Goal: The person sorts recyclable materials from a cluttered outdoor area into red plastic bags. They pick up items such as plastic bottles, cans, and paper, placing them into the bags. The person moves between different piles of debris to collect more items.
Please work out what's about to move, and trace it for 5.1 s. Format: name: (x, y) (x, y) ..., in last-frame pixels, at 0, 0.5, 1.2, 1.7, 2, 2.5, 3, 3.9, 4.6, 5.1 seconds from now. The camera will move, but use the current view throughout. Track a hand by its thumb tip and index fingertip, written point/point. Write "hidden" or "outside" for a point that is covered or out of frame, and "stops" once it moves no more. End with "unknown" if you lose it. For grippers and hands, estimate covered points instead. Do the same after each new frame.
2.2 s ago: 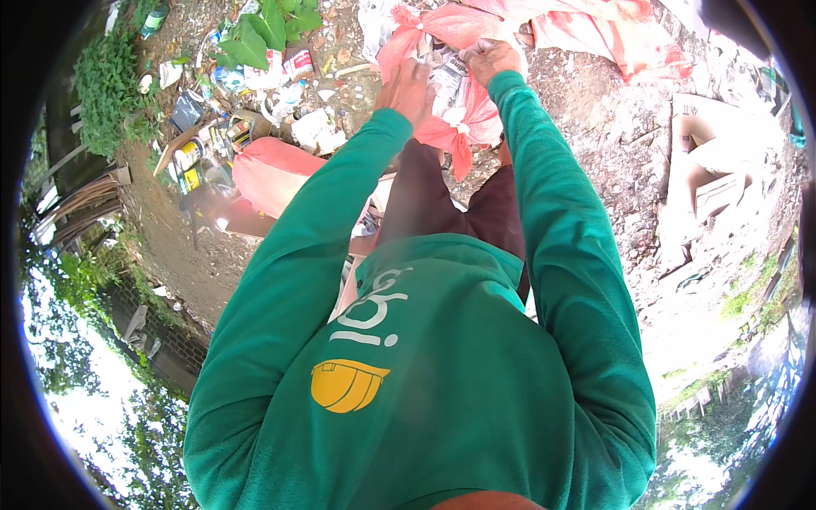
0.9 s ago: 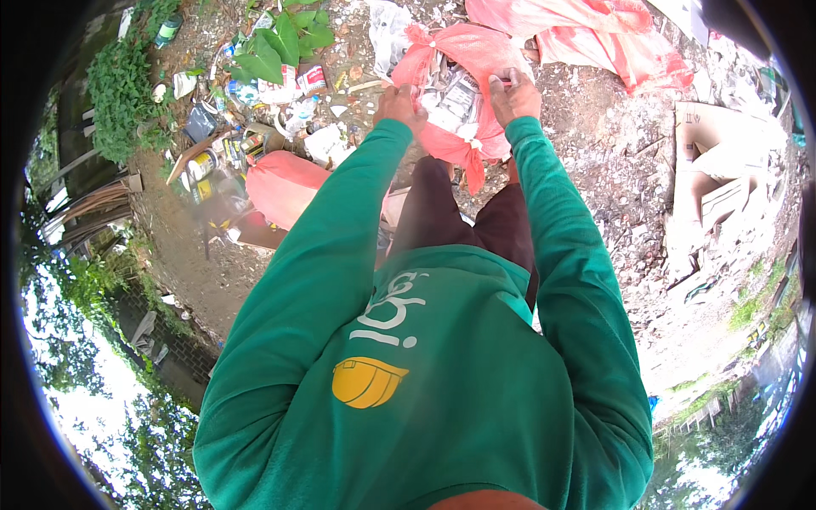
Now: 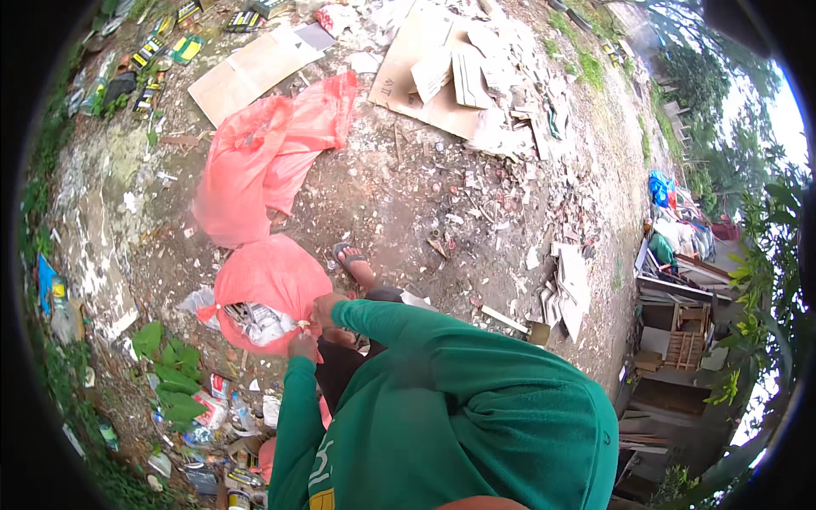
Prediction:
left hand: (307, 328)/(316, 339) (302, 335)/(299, 339) (324, 336)/(325, 346) (325, 331)/(315, 325) (326, 334)/(315, 329) (345, 321)/(346, 319) (320, 330)/(310, 312) (322, 352)/(321, 338) (223, 295)/(221, 295) (247, 295)/(246, 297)
right hand: (321, 324)/(323, 319) (307, 326)/(308, 323) (310, 325)/(319, 318) (315, 315)/(327, 301) (317, 317)/(330, 312) (324, 331)/(329, 319) (334, 322)/(335, 314) (313, 282)/(337, 254) (327, 285)/(334, 274) (237, 279)/(234, 275)

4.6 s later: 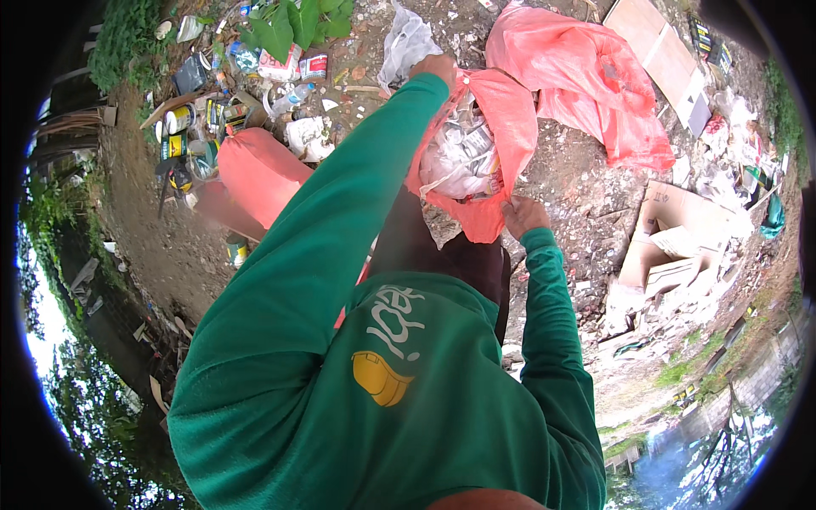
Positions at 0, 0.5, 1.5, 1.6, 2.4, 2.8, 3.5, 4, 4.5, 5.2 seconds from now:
red woven sack of mixed waste: (477, 147) (472, 145) (477, 136) (479, 136) (471, 131) (469, 139) (478, 138) (470, 133) (479, 131) (469, 128)
left hand: (456, 74)/(452, 69) (467, 106)/(462, 104) (472, 123)/(471, 118) (472, 121)/(469, 117) (458, 106)/(455, 100) (451, 116)/(455, 108) (458, 106)/(452, 101) (459, 123)/(457, 117) (466, 99)/(469, 97) (455, 86)/(451, 83)
right hand: (505, 203)/(514, 203) (494, 101)/(494, 94) (488, 96)/(499, 98) (488, 96)/(498, 100) (500, 89)/(498, 84) (477, 95)/(482, 93) (496, 116)/(502, 117) (473, 106)/(471, 121) (458, 126)/(470, 120) (476, 113)/(477, 126)

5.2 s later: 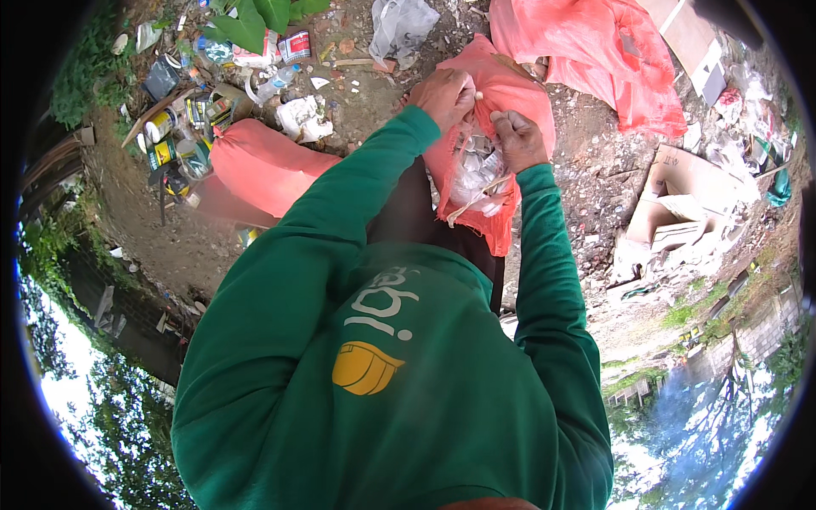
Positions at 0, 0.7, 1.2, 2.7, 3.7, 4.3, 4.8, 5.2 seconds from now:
red woven sack of mixed waste: (487, 138) (486, 133) (482, 136) (488, 137) (497, 111) (482, 115) (499, 126) (500, 132)
left hand: (470, 91)/(465, 87) (470, 98)/(466, 95) (476, 124)/(467, 125) (497, 90)/(481, 77) (490, 116)/(479, 115) (400, 117)/(393, 105) (437, 142)/(436, 153) (432, 131)/(435, 128)
right hand: (493, 120)/(494, 131) (494, 107)/(495, 102) (485, 100)/(491, 96) (515, 74)/(522, 78) (540, 61)/(541, 71) (525, 74)/(535, 78) (451, 206)/(454, 197) (493, 195)/(499, 190)

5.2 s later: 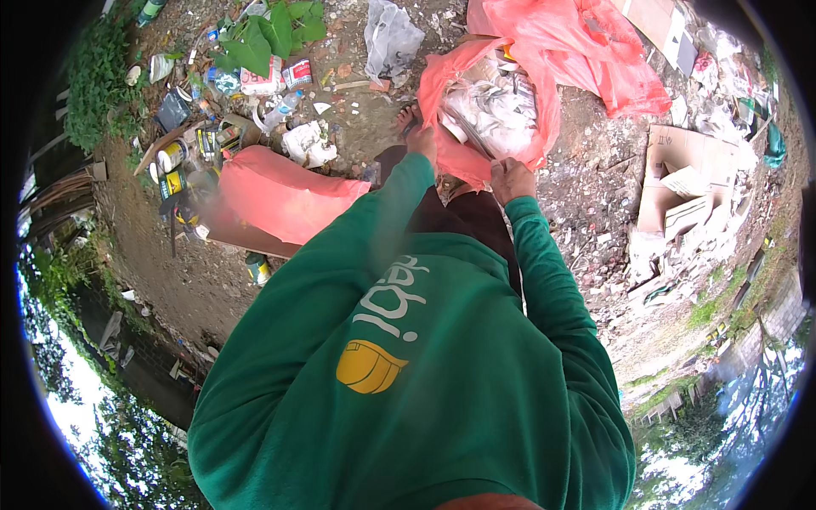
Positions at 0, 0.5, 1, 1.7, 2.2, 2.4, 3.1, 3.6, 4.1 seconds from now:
red woven sack of mixed waste: (490, 112) (487, 104) (471, 115) (480, 118) (504, 114) (491, 117) (478, 115) (484, 112) (497, 121)
large translucent plastic bag: (492, 115) (492, 115) (492, 115) (492, 115) (492, 115) (492, 115) (479, 115) (523, 145) (582, 117)
left hand: (427, 123)/(430, 125) (438, 126)/(426, 130) (411, 134)/(400, 131) (420, 142)/(416, 124) (463, 169)/(466, 140) (454, 173)/(463, 144) (451, 184)/(461, 156) (471, 190)/(484, 156) (490, 175)/(489, 161)
right hand: (491, 168)/(497, 165) (470, 145)/(475, 135) (457, 168)/(456, 154) (513, 177)/(529, 184) (513, 174)/(520, 180) (525, 163)/(541, 150) (506, 129)/(510, 121) (559, 147)/(565, 132) (622, 122)/(609, 105)

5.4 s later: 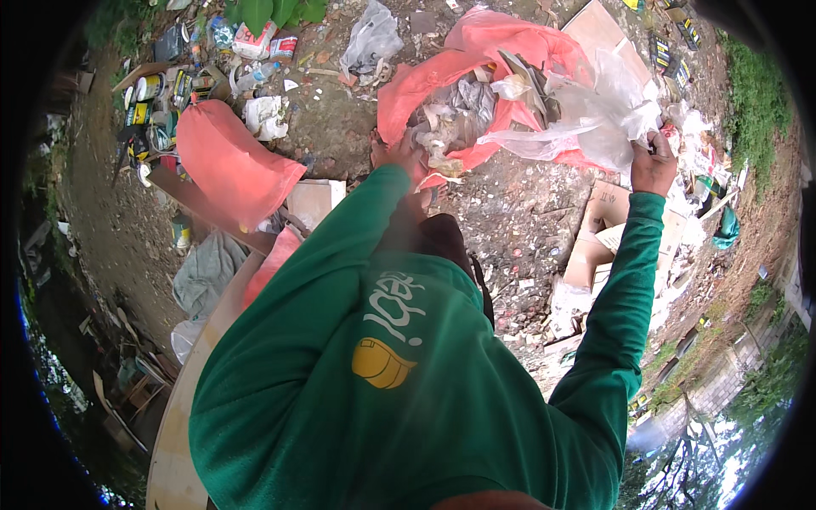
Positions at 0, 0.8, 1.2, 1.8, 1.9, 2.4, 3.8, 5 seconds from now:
red woven sack of mixed waste: (446, 115) (447, 115) (449, 116) (449, 117) (447, 119) (436, 117) (427, 125) (425, 117)
large translucent plastic bag: (593, 115) (626, 212) (687, 324) hidden hidden hidden hidden hidden
left hand: (412, 173)/(417, 151) (402, 190)/(414, 151) (408, 190)/(416, 151) (410, 191)/(412, 152) (410, 191)/(411, 153) (394, 194)/(404, 157) (386, 198)/(392, 160) (383, 179)/(394, 155)
right hand: (634, 139)/(640, 134) (652, 240)/(659, 235) (694, 333)/(693, 332) (480, 180)/(484, 171) (458, 176)/(466, 164) (412, 169)/(429, 156) (431, 164)/(450, 157) (451, 156)/(461, 159)

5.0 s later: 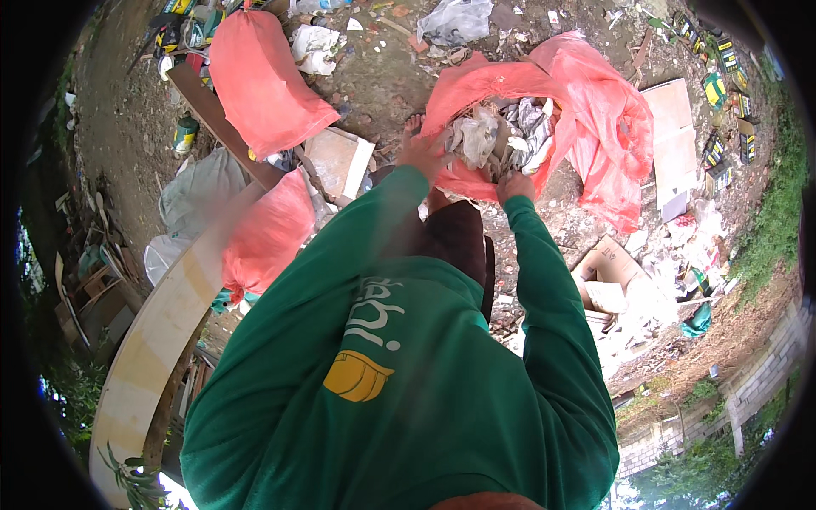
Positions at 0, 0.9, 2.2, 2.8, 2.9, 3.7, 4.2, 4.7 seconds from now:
red woven sack of mixed waste: (497, 130) (494, 114) (481, 126) (472, 135) (476, 129) (469, 116) (486, 120) (492, 122)
folded brown cardboard piece: (500, 147) (500, 147) (467, 135) (456, 111) (465, 115) (571, 247) (618, 322) (599, 332)
left hand: (430, 174)/(450, 153) (442, 166)/(444, 158) (444, 186)/(449, 172) (438, 211)/(440, 208) (436, 205)/(439, 200) (426, 187)/(442, 180) (425, 186)/(443, 180) (444, 196)/(457, 185)
right hand: (501, 174)/(508, 179) (504, 141)/(511, 145) (466, 161)/(478, 169) (476, 130)/(498, 135) (486, 132)/(510, 134) (580, 257)/(585, 269) (616, 334)/(599, 328) (505, 156)/(522, 153)

